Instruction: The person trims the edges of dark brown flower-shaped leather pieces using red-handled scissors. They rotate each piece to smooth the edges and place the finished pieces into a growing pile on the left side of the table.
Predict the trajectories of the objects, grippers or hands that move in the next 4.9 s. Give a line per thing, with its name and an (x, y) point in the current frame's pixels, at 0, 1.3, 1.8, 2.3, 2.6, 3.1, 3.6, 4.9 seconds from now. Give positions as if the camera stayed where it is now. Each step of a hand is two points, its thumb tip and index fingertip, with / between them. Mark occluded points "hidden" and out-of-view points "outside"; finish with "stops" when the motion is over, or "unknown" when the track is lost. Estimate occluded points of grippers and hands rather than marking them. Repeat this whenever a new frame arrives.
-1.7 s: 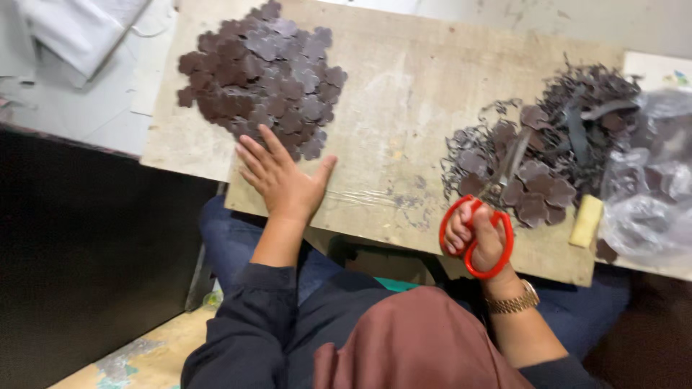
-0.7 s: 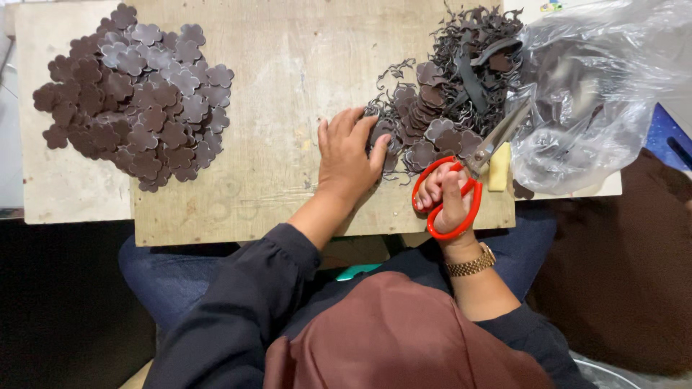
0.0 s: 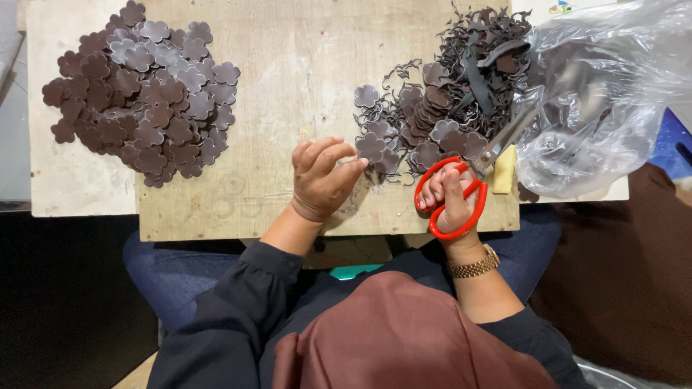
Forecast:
red-handled scissors: (471, 173) (392, 199) (385, 213) (382, 218) (382, 214) (380, 211) (379, 214) (381, 218)
brown flower-shaped leather piece: (370, 147) (352, 125) (363, 143) (363, 142) (359, 142) (354, 141) (344, 146) (351, 153)
left hand: (358, 160)/(362, 164) (337, 139)/(329, 124) (354, 160)/(337, 154) (355, 162)/(334, 157) (353, 160)/(334, 153) (350, 159)/(336, 147) (343, 158)/(336, 149) (350, 168)/(333, 167)
right hand: (454, 171)/(446, 182) (376, 222)/(365, 212) (368, 248)/(353, 227) (369, 242)/(352, 232) (371, 232)/(353, 225) (361, 235)/(355, 213) (359, 237)/(354, 206) (385, 249)/(348, 220)

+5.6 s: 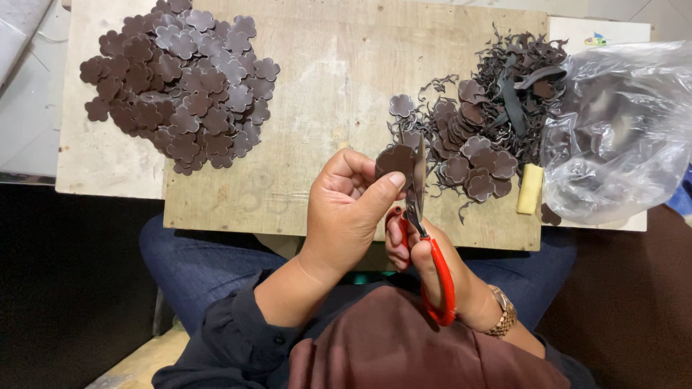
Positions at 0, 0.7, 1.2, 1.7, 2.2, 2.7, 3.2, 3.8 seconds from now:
right hand: (426, 245)/(395, 245) (423, 247)/(393, 243) (426, 244)/(399, 245) (425, 252)/(390, 245) (421, 243)/(399, 247) (422, 242)/(399, 247) (418, 244)/(400, 250) (414, 252)/(381, 240)

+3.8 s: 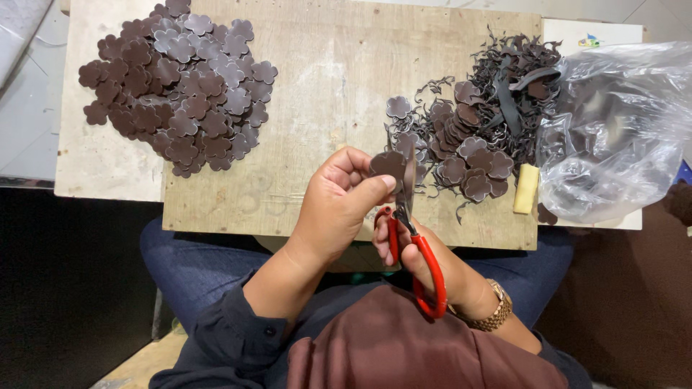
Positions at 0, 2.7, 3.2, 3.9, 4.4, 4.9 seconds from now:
red-handled scissors: (409, 227) (416, 207) (416, 207) (416, 207) (416, 207) (409, 187)
brown flower-shaped leather piece: (387, 168) (341, 155) stops
right hand: (409, 250)/(378, 240) outside/(411, 369) outside/(435, 344) (408, 131)/(434, 78) (377, 135)/(398, 107) (406, 211)/(423, 193)

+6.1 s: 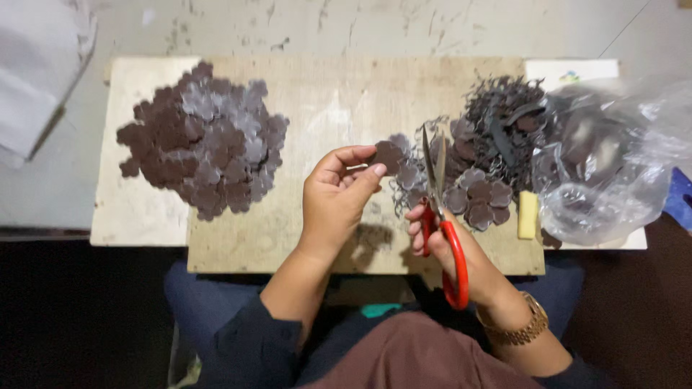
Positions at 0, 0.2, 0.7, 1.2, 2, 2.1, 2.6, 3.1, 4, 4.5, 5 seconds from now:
red-handled scissors: (439, 214) (432, 220) (427, 255) (420, 256) (418, 255) (418, 254) (414, 257) stops
brown flower-shaped leather piece: (387, 158) (400, 151) (393, 201) (390, 199) (384, 199) (383, 199) (375, 203) (372, 208) stops
left hand: (376, 170)/(370, 152) (388, 160)/(372, 128) (391, 195)/(362, 158) (384, 195)/(353, 170) (383, 196)/(350, 181) (383, 196)/(350, 180) (377, 197)/(350, 165) (382, 198)/(355, 158) (380, 204)/(354, 159) (375, 204)/(346, 158) (373, 201)/(343, 159)
right hand: (432, 240)/(410, 218) (424, 254)/(399, 220) (441, 276)/(389, 245) (432, 270)/(384, 255) (426, 259)/(398, 270) (426, 261)/(400, 272) (436, 264)/(401, 277) (437, 254)/(395, 278) (426, 266)/(404, 282) (421, 270)/(408, 283) (417, 271)/(406, 283)

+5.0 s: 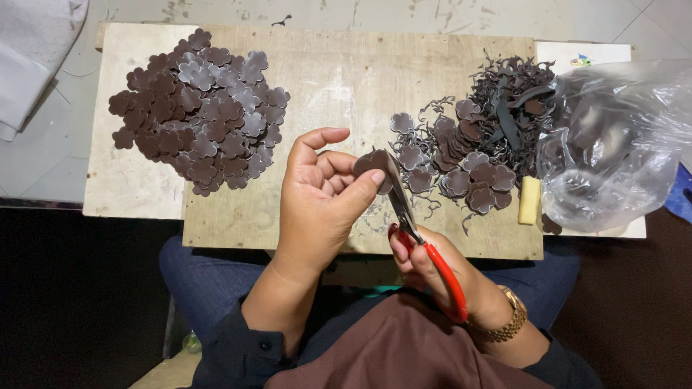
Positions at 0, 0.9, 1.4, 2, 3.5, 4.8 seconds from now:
red-handled scissors: (415, 234) (422, 236) (431, 276) (421, 284) (419, 294) (403, 263)
brown flower-shaped leather piece: (374, 171) (384, 172) (394, 213) (383, 220) (391, 249) (354, 228)
left hand: (376, 177)/(346, 133) (384, 178)/(356, 138) (393, 221)/(369, 172) (383, 229)/(362, 181) (385, 247)/(369, 239) (355, 221)/(353, 207)
right hand: (418, 250)/(405, 263) (429, 251)/(406, 259) (450, 312)/(391, 284) (438, 321)/(400, 307) (435, 321)/(395, 318) (398, 284)/(389, 280)

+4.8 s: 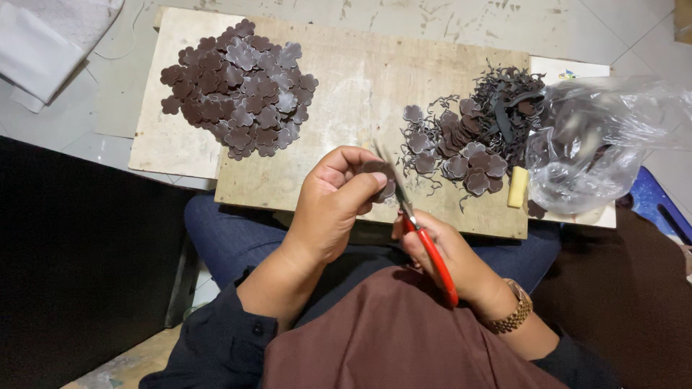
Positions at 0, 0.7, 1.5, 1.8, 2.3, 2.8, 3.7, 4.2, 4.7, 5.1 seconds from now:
red-handled scissors: (412, 220) (427, 215) (415, 225) (416, 225) (418, 227) (419, 228) (418, 231) (420, 232) (425, 234) (427, 232)
brown flower-shaped leather piece: (377, 180) (375, 167) (384, 166) (385, 166) (384, 166) (382, 172) (385, 181) (388, 183) (396, 192) (400, 195)
left hand: (378, 174)/(377, 163) (381, 174)/(378, 161) (389, 175)/(379, 164) (391, 175)/(380, 164) (388, 177)/(380, 163) (385, 182)/(377, 167) (386, 187)/(377, 176) (390, 190)/(383, 183) (395, 196)/(394, 193) (398, 196)/(399, 193)
right hand: (408, 235)/(399, 237) (418, 244)/(401, 224) (420, 243)/(388, 237) (418, 238)/(391, 241) (421, 238)/(402, 248) (428, 243)/(408, 255) (423, 250)/(403, 254) (428, 248)/(399, 249) (441, 249)/(389, 244) (440, 245)/(392, 246)

